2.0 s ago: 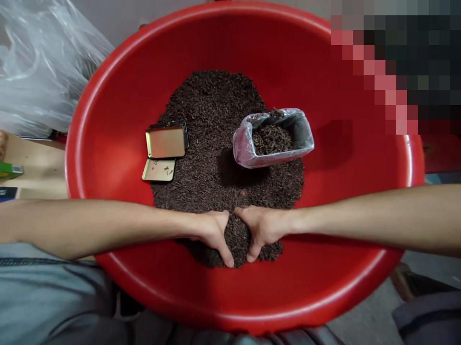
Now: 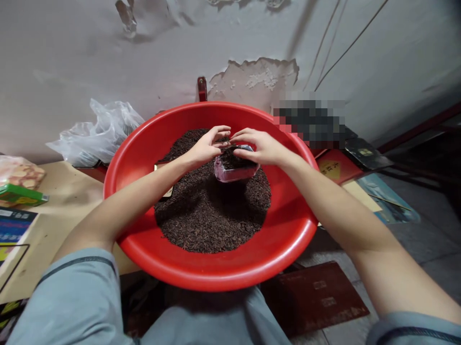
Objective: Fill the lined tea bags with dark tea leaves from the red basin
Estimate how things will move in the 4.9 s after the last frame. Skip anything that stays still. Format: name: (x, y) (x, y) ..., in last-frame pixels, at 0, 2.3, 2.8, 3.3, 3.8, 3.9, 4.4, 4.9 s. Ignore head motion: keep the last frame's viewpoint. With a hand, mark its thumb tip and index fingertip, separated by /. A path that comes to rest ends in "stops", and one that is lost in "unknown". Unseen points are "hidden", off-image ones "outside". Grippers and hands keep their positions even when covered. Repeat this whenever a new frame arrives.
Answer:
clear plastic liner bag: (236, 165) (236, 165) (236, 165) (236, 165) (236, 165) (236, 165) (233, 169) (227, 172)
left hand: (219, 156)/(233, 130) (205, 255)/(214, 222) (202, 236)/(210, 223) (215, 174)/(223, 158) (235, 157)/(239, 141) (230, 151)/(234, 142) (231, 184)/(222, 145) (210, 186)/(213, 154)
right hand: (232, 154)/(224, 144) (226, 249)/(218, 230) (219, 238)/(213, 226) (229, 173)/(225, 157) (245, 153)/(235, 142) (245, 150)/(235, 141) (222, 156)/(216, 146) (215, 171)/(208, 148)

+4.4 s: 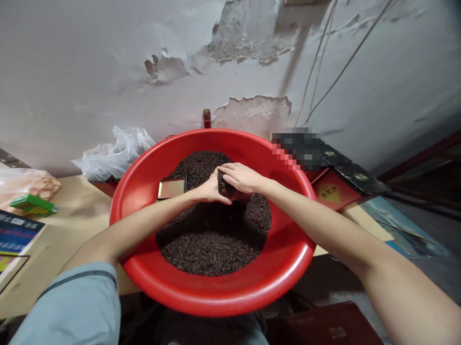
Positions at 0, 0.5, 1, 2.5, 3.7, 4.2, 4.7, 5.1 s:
red rectangular tea tin: (235, 194) (229, 196) (225, 201) (226, 195) stops
clear plastic liner bag: (233, 188) (228, 190) (222, 192) (226, 187) (231, 186) (232, 181) (233, 169) (229, 175)
left hand: (231, 202)/(224, 165) (211, 203)/(215, 173) (194, 201)/(201, 194) (194, 208)/(198, 206) (212, 174)/(211, 180) (221, 171)/(224, 166) (196, 167)/(203, 152) (228, 173)/(231, 172)
right hand: (223, 175)/(218, 166) (216, 188)/(210, 167) (212, 193)/(209, 172) (216, 189)/(217, 167) (236, 156)/(241, 160) (237, 174)/(243, 181) (267, 165)/(267, 151) (224, 185)/(226, 176)

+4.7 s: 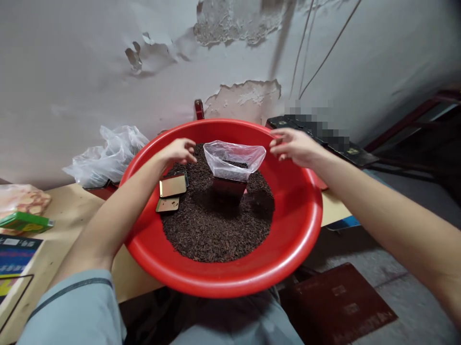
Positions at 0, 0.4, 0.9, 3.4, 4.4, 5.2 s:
red rectangular tea tin: (230, 185) (230, 185) (231, 186) (239, 206) (242, 189) (236, 193)
clear plastic liner bag: (233, 160) (231, 166) (225, 171) (228, 203) (238, 177) (234, 184)
left hand: (196, 162)/(201, 146) (229, 164)/(232, 162) (221, 186)/(223, 156) (227, 188)/(228, 186) (230, 193)/(240, 165) (218, 183)/(230, 181)
right hand: (268, 152)/(265, 137) (227, 177)/(227, 168) (227, 169)/(230, 174) (218, 197)/(221, 201) (254, 178)/(244, 180) (229, 200)/(226, 165)

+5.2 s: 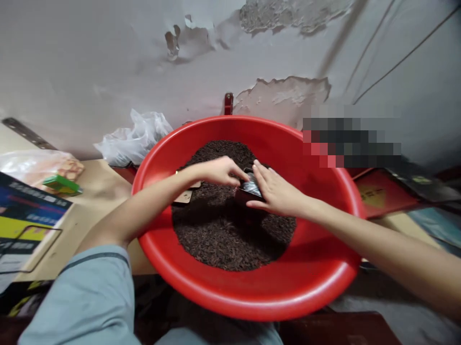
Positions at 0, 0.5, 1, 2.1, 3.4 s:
red rectangular tea tin: (252, 197) (250, 197) (253, 197) (254, 195) outside
black tin lid with gold inside: (189, 182) (191, 177) (188, 164) (261, 179) outside
left hand: (234, 182)/(247, 182) (197, 193)/(202, 166) (195, 165)/(194, 150) (239, 193)/(252, 177) (420, 202)/outside
right hand: (242, 202)/(247, 164) (243, 197)/(246, 166) (266, 192)/(251, 180) (249, 205)/(256, 162) (427, 208)/outside

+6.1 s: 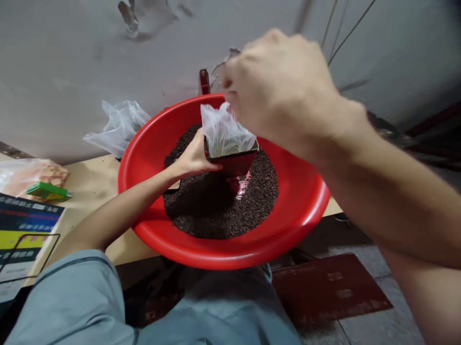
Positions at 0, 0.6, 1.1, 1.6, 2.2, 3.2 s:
red rectangular tea tin: (233, 161) (237, 173) (239, 174) (235, 168) (239, 180) (231, 190)
clear plastic liner bag: (227, 129) (239, 146) (240, 148) (235, 151) (243, 191) (229, 214)
left hand: (220, 163)/(215, 122) (242, 127)/(236, 121) (216, 159)/(222, 146) (220, 165)/(224, 140) (214, 182)/(221, 168) (215, 204)/(208, 205)
right hand: (231, 97)/(226, 96) (256, 132)/(253, 138) (260, 157)/(253, 145) unknown

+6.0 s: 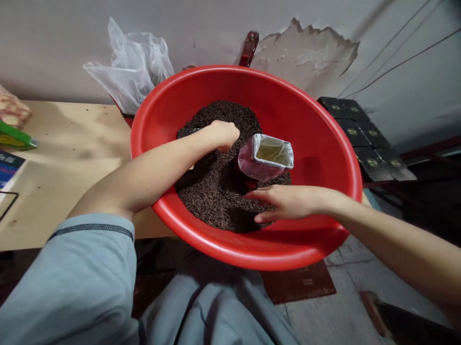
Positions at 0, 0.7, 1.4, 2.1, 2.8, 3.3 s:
left hand: (221, 152)/(229, 144) (220, 146)/(223, 123) (218, 149)/(221, 128) (219, 148)/(220, 129) (220, 143)/(220, 123) (217, 143)/(220, 124)

